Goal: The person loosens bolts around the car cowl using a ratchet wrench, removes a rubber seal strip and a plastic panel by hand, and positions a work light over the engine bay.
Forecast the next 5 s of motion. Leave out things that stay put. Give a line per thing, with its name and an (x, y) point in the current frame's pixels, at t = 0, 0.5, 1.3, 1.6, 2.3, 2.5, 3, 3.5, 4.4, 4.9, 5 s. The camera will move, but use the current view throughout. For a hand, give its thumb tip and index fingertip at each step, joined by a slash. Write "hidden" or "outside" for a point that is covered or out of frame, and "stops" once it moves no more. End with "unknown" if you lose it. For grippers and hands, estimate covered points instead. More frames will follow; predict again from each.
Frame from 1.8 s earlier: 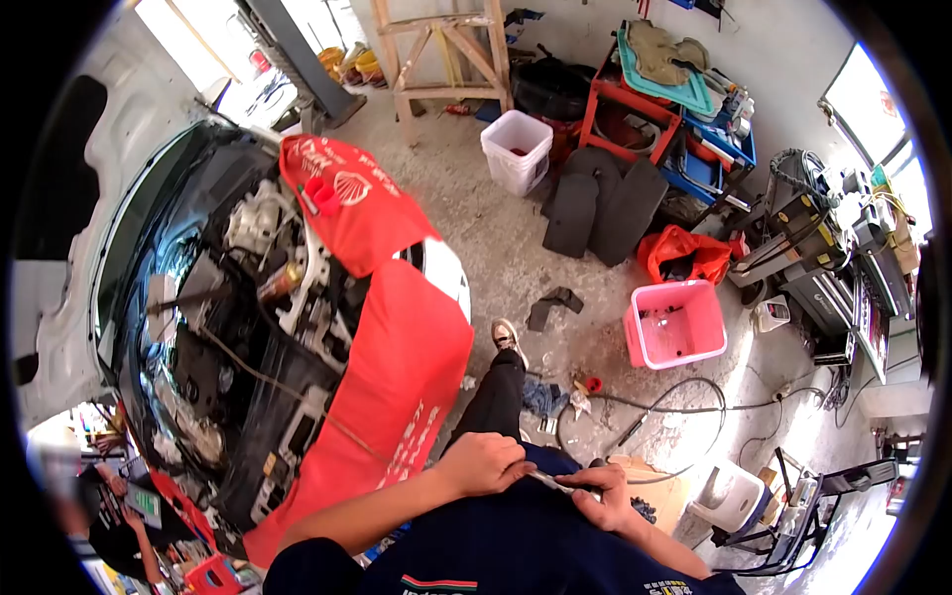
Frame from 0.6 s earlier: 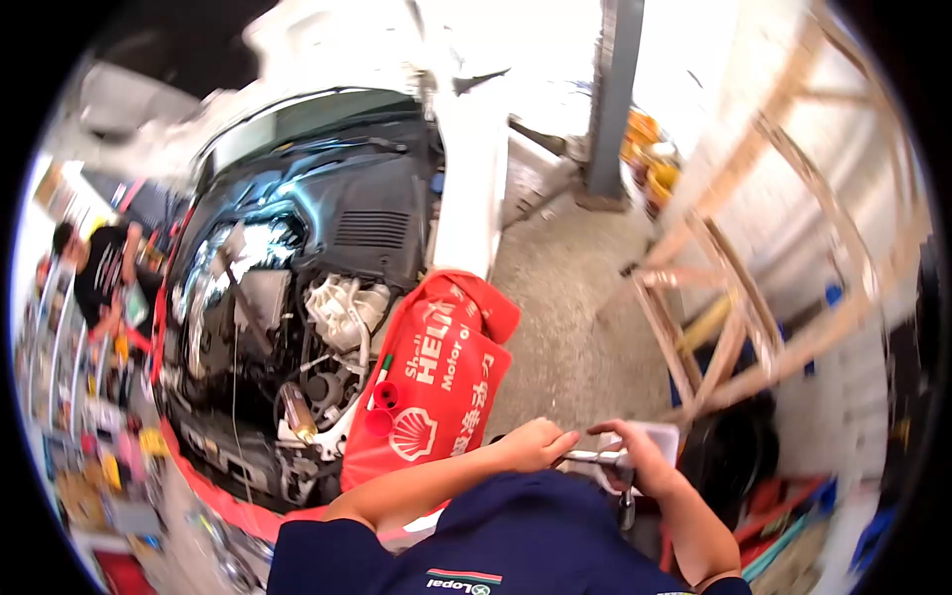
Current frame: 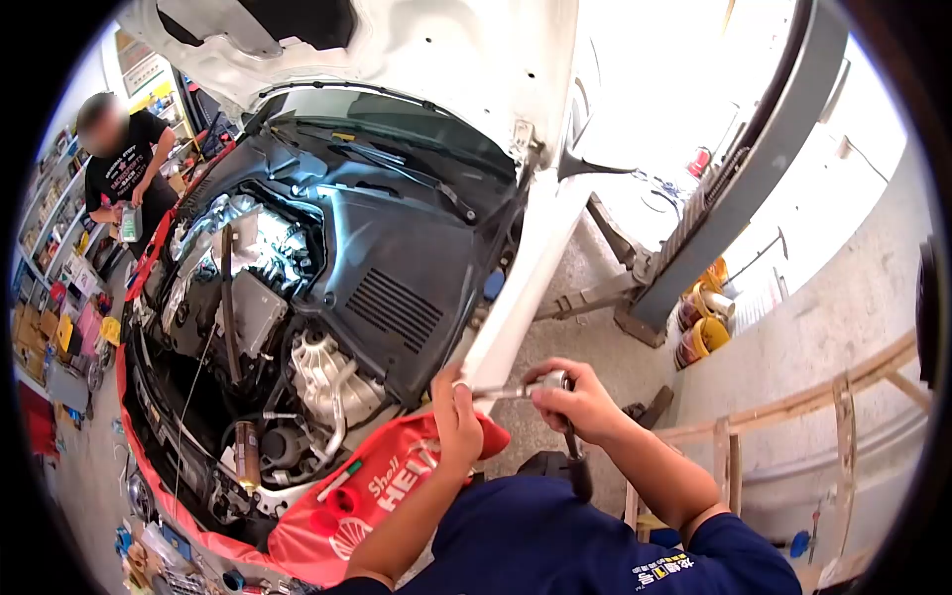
chrome ratchet wrench with dark handle and socket extension: (568, 428) (445, 258) (461, 211) (464, 210) (461, 229) (450, 225) (449, 227) (434, 182) (426, 188) (425, 197) (429, 184)
left hand: (461, 385)/(461, 368) (455, 270)/(445, 282) (470, 219)/(467, 239) (470, 216)/(466, 236) (472, 255)/(454, 245) (453, 253)/(443, 232) (458, 252)/(446, 233) (411, 189)/(402, 159) (374, 164)/(386, 169) (368, 188)/(378, 188) (376, 160)/(386, 162)
right hand: (534, 394)/(524, 383) (501, 247)/(489, 230) (452, 175)/(460, 189) (454, 171)/(457, 187) (448, 185)/(454, 198) (457, 186)/(458, 200) (445, 189)/(447, 202) (456, 188)/(450, 187) (460, 190)/(452, 195) stops

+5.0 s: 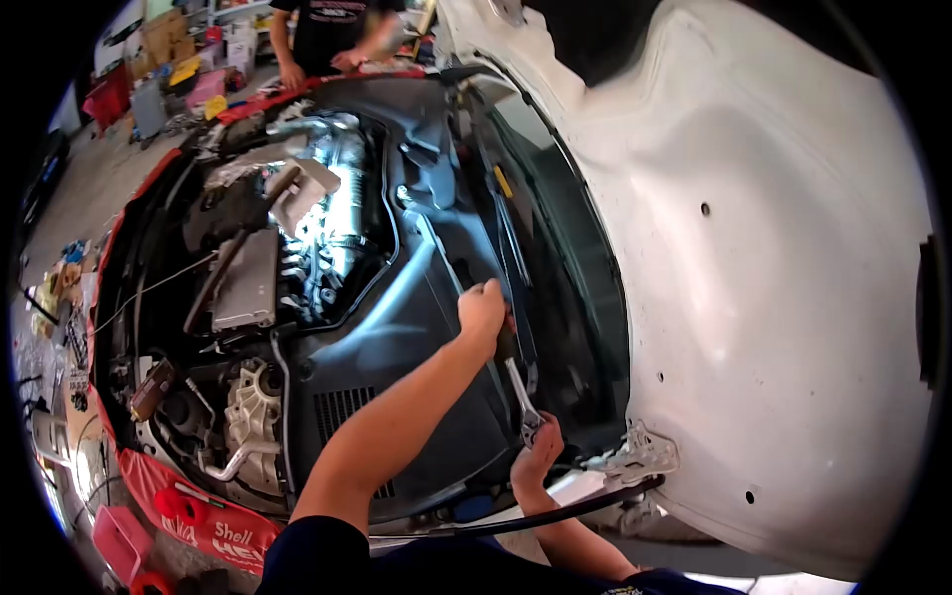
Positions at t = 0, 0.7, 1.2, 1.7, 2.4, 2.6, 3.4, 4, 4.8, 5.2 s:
chrome ratchet wrench with dark handle and socket extension: (515, 376) (467, 423) (471, 398) (501, 370) (461, 415) (459, 416) (456, 423) (456, 430) (452, 418) (455, 416)
left hand: (492, 278)/(501, 292) (387, 380)/(401, 391) (410, 338)/(418, 349) (479, 290)/(482, 305) (398, 369)/(407, 371) (496, 311)/(501, 284) (528, 323)/(525, 303) (415, 379)/(417, 378) (378, 371)/(393, 384) (378, 367)/(392, 381)
right hand: (543, 418)/(526, 411) (527, 422)/(514, 414) (527, 415)/(519, 414) (532, 427)/(532, 413) (525, 422)/(510, 420) (524, 423)/(510, 417) (513, 427)/(502, 425) (523, 427)/(509, 423) (509, 427)/(492, 421) (502, 431)/(493, 428)

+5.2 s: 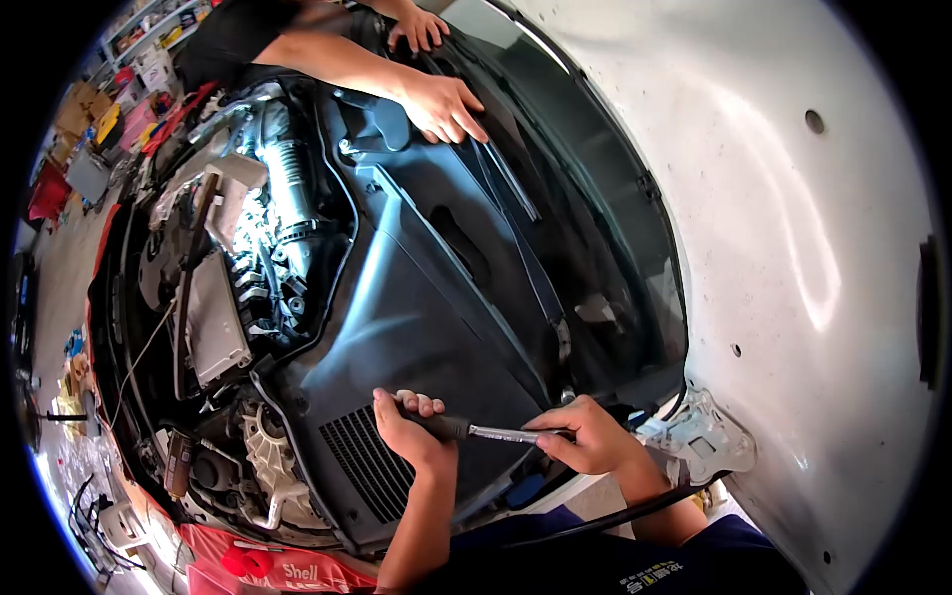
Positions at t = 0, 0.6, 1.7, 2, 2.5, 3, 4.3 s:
chrome ratchet wrench with dark handle and socket extension: (478, 431) (478, 422) (495, 450) (426, 494) (489, 510) (314, 123) (302, 92)
left hand: (371, 389)/(393, 401) (378, 372)/(395, 385) (509, 469)/(480, 450) (457, 510)/(438, 516) (494, 521)/(472, 479) (327, 189)/(306, 171) (349, 137)/(330, 136)
right hand: (539, 443)/(527, 435) (548, 434)/(532, 425) (572, 428)/(545, 424) (616, 488)/(610, 481) (427, 515)/(462, 439) (303, 114)/(325, 111) (282, 106)/(310, 94)

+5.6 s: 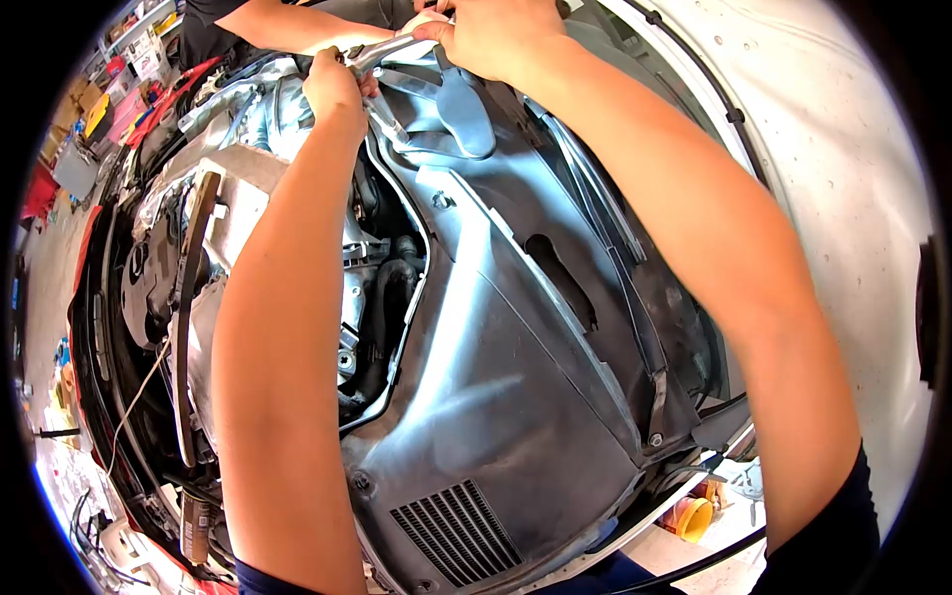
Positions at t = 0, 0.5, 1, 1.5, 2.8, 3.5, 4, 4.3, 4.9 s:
chrome ratchet wrench with dark handle and socket extension: (408, 42) (373, 26) (408, 28) (415, 47) (389, 2) (373, 2) (372, 13) outside outside
left hand: (334, 52)/(357, 56) (295, 75)/(328, 69) (329, 54)/(351, 62) (339, 48)/(364, 55) unknown
right hand: (427, 32)/(460, 3) (392, 13)/outside (443, 17)/outside (439, 34)/(506, 10) (390, 23)/(444, 1) (371, 14)/(394, 2) (406, 24)/(401, 9) (426, 10)/outside outside

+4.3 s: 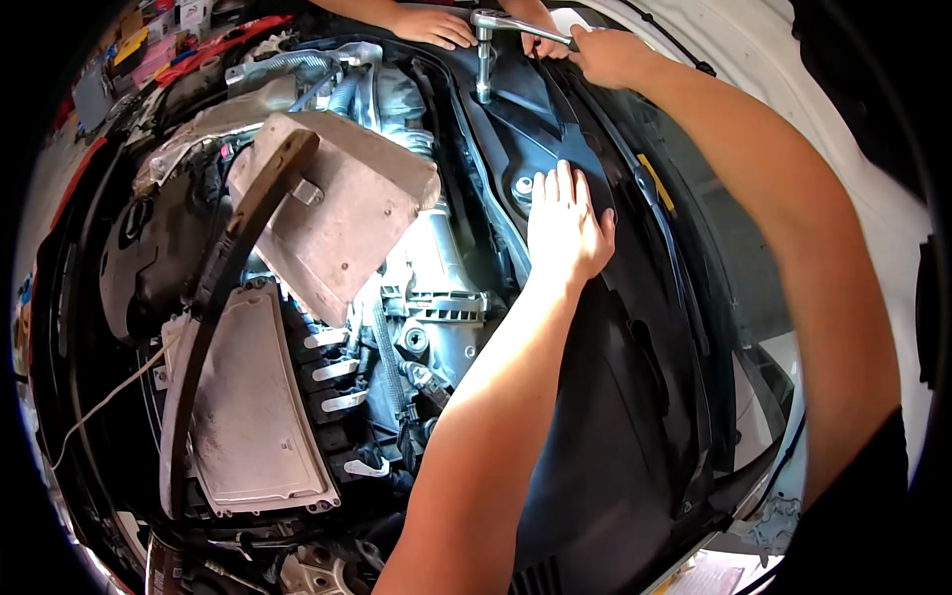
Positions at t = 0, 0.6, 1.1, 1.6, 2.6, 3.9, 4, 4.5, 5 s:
chrome ratchet wrench with dark handle and socket extension: (544, 33) (528, 24) (508, 39) (533, 31) (524, 25) (528, 40) (530, 40) (516, 23) (533, 28)
left hand: (607, 211)/(574, 167) (607, 211)/(572, 169) (617, 224)/(574, 167) stops
right hand: (575, 59)/(576, 38) (577, 42)/(561, 30) (529, 77)/(526, 41) (550, 47)/(551, 31) (541, 38)/(551, 27) (554, 54)/(603, 68) (552, 54)/(597, 55) (568, 40)/(578, 29) (572, 39)/(595, 31)

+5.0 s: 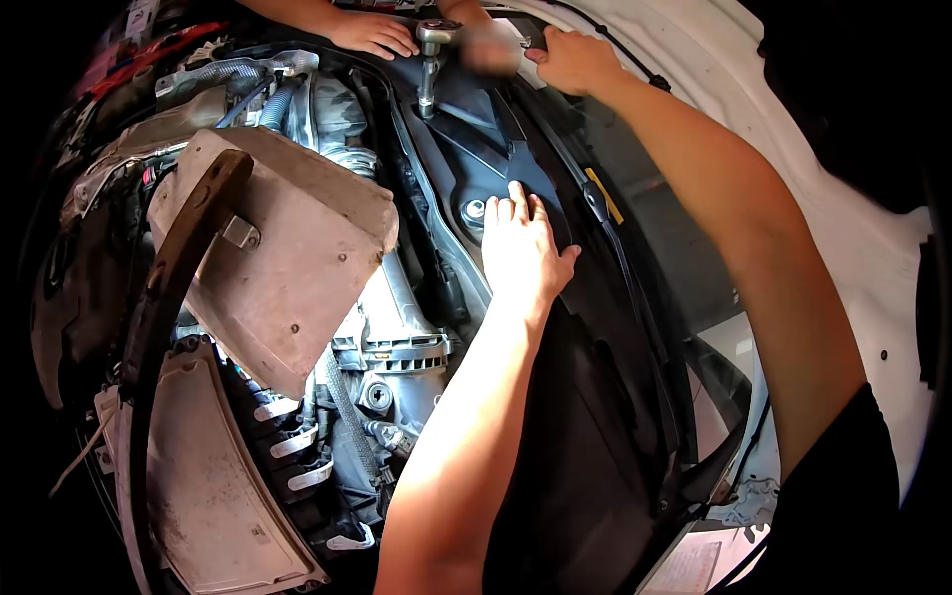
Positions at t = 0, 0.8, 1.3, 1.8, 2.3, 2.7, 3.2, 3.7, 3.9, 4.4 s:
chrome ratchet wrench with dark handle and socket extension: (488, 37) (495, 30) (869, 228) hidden hidden hidden hidden hidden hidden hidden
left hand: (570, 245)/(530, 195) (572, 243)/(530, 191) (591, 301)/(565, 259) unknown
right hand: (529, 51)/(553, 42) (520, 45)/(539, 30) (773, 245)/(756, 261) outside outside unknown

